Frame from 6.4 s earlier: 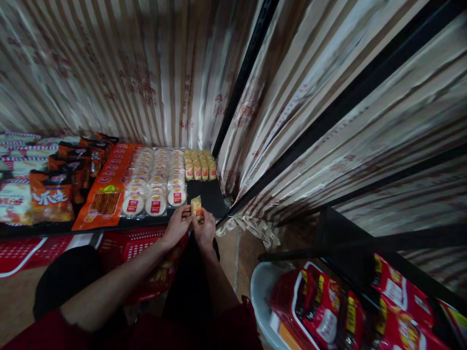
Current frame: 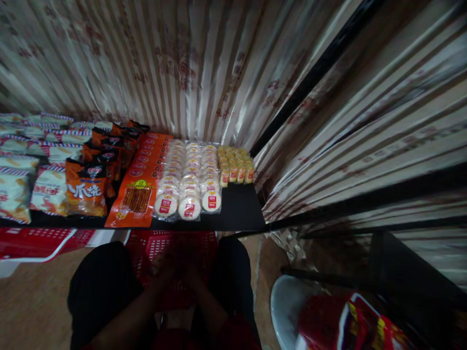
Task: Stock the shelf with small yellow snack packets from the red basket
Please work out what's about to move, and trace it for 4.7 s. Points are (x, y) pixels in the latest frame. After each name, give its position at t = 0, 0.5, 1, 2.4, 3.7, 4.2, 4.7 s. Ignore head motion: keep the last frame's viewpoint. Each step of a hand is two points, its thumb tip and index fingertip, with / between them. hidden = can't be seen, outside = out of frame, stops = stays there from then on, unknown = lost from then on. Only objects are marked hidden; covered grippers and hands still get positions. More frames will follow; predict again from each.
small yellow snack packet: hidden hidden (179, 259) (199, 266) (238, 237) (241, 221) (239, 203)

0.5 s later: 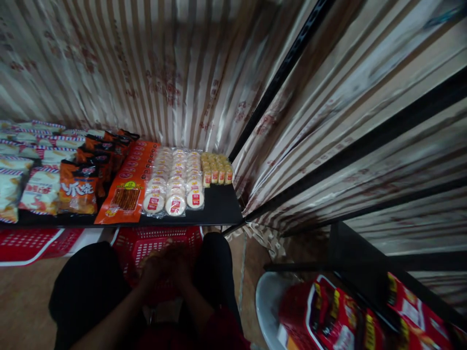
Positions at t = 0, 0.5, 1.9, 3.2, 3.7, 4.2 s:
small yellow snack packet: hidden (166, 252) (184, 251) (218, 223) (220, 211) (220, 198)

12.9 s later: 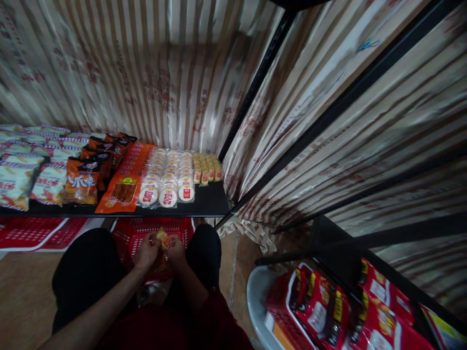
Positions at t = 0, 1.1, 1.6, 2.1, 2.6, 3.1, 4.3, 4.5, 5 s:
small yellow snack packet: (163, 239) (183, 221) (200, 212) (208, 205) (211, 198) (212, 193) (215, 180) stops
left hand: (158, 240)/(157, 235) (180, 222)/(180, 212) (195, 213)/(196, 205) (200, 208)/(205, 202) (207, 201)/(208, 196) (209, 197)/(211, 193) (214, 184)/(213, 183) stops
right hand: (167, 241)/(166, 240) (184, 230)/(187, 218) (200, 219)/(202, 211) (207, 209)/(210, 202) (210, 202)/(214, 195) (213, 198)/(216, 191) (215, 183)/(218, 179) stops

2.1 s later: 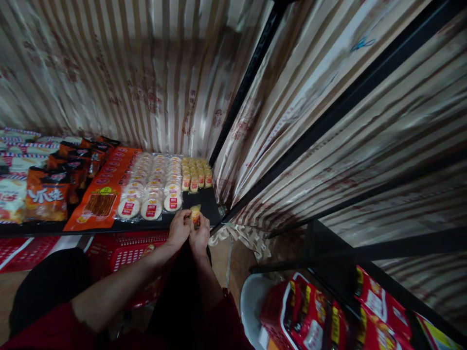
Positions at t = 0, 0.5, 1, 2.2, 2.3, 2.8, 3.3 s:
small yellow snack packet: (196, 215) (200, 206) (201, 201) (205, 186) stops
left hand: (186, 220)/(192, 213) (194, 211)/(196, 205) (197, 206)/(199, 202) (202, 192)/(202, 191) stops
right hand: (193, 221)/(198, 213) (198, 212)/(203, 204) (201, 207)/(204, 200) (204, 191)/(208, 186) (204, 189)/(208, 185) (203, 188)/(208, 183) (204, 192)/(202, 189)

